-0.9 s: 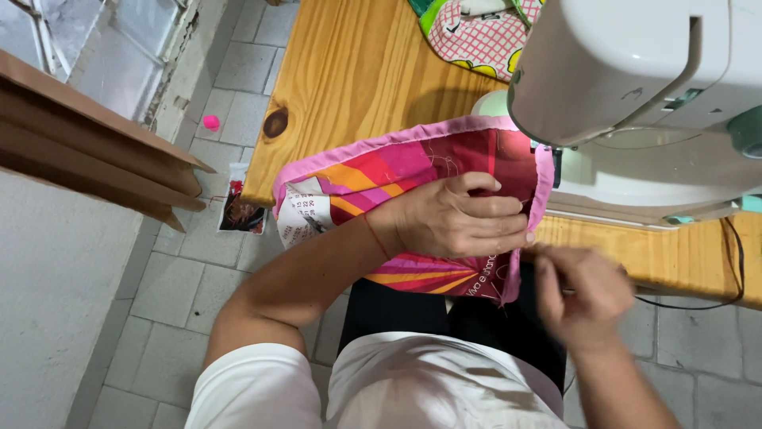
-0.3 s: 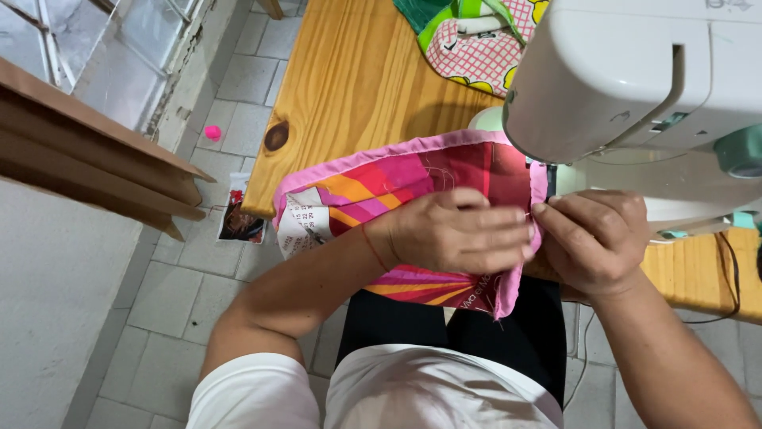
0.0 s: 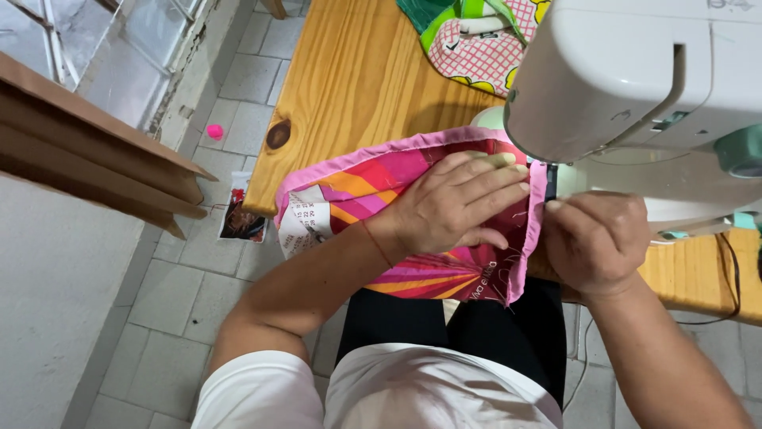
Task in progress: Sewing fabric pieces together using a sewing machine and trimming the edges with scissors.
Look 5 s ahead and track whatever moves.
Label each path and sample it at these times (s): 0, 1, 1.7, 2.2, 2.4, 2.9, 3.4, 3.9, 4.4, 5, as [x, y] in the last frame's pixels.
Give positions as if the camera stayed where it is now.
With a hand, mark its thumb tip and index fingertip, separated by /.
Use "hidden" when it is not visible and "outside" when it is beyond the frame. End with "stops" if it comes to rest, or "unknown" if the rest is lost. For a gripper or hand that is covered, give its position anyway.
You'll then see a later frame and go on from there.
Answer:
pink and red striped fabric with pink trim: [396, 191] [393, 192] [391, 192] [389, 191] [390, 191] [393, 191] [390, 190] [389, 183] [389, 173] [389, 169]
left hand: [514, 245]/[528, 187] [503, 220]/[524, 204] [500, 218]/[525, 204] [500, 263]/[522, 207] [500, 262]/[520, 210] [505, 255]/[516, 216] [501, 259]/[527, 207] [495, 260]/[530, 177] [478, 254]/[531, 180] [481, 255]/[532, 177]
right hand: [551, 203]/[555, 207] [528, 222]/[546, 227] [544, 215]/[544, 221] [537, 212]/[535, 220] [523, 228]/[536, 222] [533, 237]/[529, 240] [545, 232]/[539, 221] [529, 211]/[520, 208] [526, 216]/[522, 210] [528, 224]/[525, 213]

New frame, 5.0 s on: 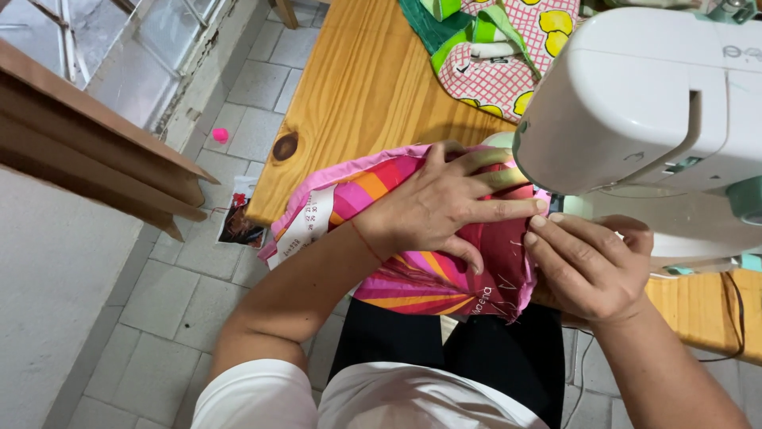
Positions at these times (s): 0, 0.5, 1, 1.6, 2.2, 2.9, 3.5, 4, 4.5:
pink and red striped fabric with pink trim: [395, 188] [399, 186] [402, 184] [452, 213] [385, 165] [390, 187] stops
left hand: [483, 279]/[539, 204] [484, 272]/[543, 202] [487, 270]/[544, 200] [446, 241]/[476, 165] [325, 8]/outside [535, 312]/[497, 283] [488, 282]/[497, 272] [479, 296]/[483, 292] [502, 272]/[492, 280]
right hand: [534, 252]/[531, 241] [535, 254]/[534, 236] [538, 246]/[535, 230] [548, 231]/[535, 225] [523, 258]/[534, 228] [524, 268]/[531, 241] [534, 240]/[533, 241] [534, 238]/[539, 237] [541, 243]/[531, 239]

